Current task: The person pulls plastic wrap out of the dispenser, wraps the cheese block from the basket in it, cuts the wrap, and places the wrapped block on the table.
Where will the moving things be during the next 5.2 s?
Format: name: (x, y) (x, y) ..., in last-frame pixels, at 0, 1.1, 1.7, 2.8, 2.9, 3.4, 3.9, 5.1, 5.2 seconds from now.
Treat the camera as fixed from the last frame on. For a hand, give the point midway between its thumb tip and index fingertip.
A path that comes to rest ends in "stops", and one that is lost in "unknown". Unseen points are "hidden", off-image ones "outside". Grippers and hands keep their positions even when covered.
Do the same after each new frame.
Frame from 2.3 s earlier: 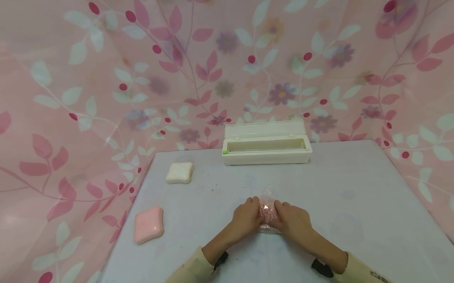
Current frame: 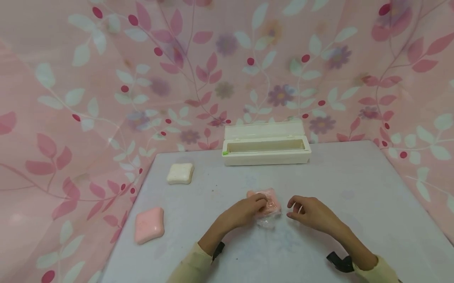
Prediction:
pink block in plastic wrap: (265, 203) (266, 205) (266, 211) (270, 213) (272, 216) (272, 221) (273, 220) (340, 194) (340, 193)
left hand: (263, 211) (258, 209) (264, 208) (259, 205) (259, 208) (266, 224) (265, 228) (241, 209) (240, 206)
right hand: (287, 214) (272, 209) (266, 208) (279, 205) (279, 207) (275, 227) (275, 231) (348, 196) (347, 196)

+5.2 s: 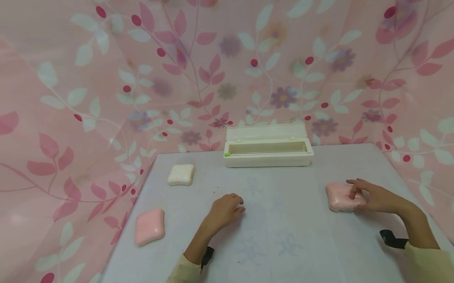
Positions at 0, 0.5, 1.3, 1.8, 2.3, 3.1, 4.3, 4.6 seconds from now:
left hand: (242, 208) (243, 154) (247, 152) (243, 152) (248, 150) (253, 151) (242, 147) (240, 139)
right hand: (350, 199) (301, 152) (289, 150) (294, 147) (292, 140) (291, 140) (290, 144) (293, 136)

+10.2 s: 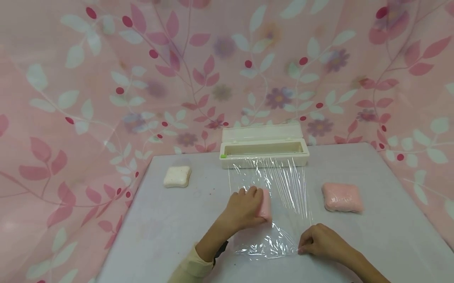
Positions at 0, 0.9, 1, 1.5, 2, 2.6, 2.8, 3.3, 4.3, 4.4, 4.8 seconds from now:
pink square block: (261, 205) (270, 214) (270, 214) (267, 211) (267, 211) (267, 211) (267, 211) (267, 211) (267, 205) (267, 200) (266, 182)
sheet of clear plastic wrap: (275, 206) (275, 203) (275, 203) (271, 204) (270, 206) (269, 196) (269, 196) (270, 194) (268, 188) (268, 185) (266, 175)
left hand: (261, 208) (273, 215) (273, 215) (249, 246) (236, 252) (234, 209) (235, 205) (235, 204) (254, 211) (254, 202) (254, 173)
right hand: (299, 254) (299, 254) (298, 253) (299, 254) (300, 254) (299, 215) (296, 208) (297, 204) (277, 210) (276, 202) (275, 174)

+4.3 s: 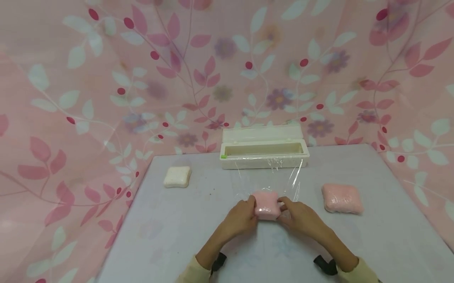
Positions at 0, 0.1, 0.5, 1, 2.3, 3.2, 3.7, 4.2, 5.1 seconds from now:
pink square block: (267, 205) (266, 200) (265, 182) (264, 177) (264, 174) stops
sheet of clear plastic wrap: (268, 189) (268, 186) (266, 176) stops
small green slide cutter: (223, 156) (223, 156) (223, 156) (223, 156) (223, 156) (228, 156) (305, 153) stops
left hand: (254, 212) (254, 203) (254, 173) (251, 168) (223, 157) (225, 156) (225, 157) (228, 159) (232, 167)
right hand: (277, 210) (276, 202) (275, 174) (271, 170) (223, 156) (229, 155) (304, 155) (305, 157) (299, 165)

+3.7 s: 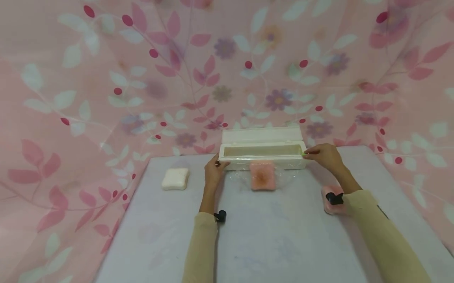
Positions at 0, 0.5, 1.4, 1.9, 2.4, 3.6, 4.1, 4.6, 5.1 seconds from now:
pink square block: (262, 176) (262, 176) (262, 176) (263, 180) (264, 184) (265, 186) (264, 188) (266, 214) (265, 221)
sheet of clear plastic wrap: (263, 176) (263, 176) (264, 177) (263, 182) (265, 186) (265, 187) (265, 190) (266, 218) (266, 225)
left hand: (224, 158) (227, 160) (231, 168) (230, 178) (236, 183) (244, 189) (246, 179) (257, 189) (259, 196)
right hand: (304, 156) (305, 158) (299, 166) (298, 175) (293, 185) (282, 189) (284, 195) (273, 238) (273, 253)

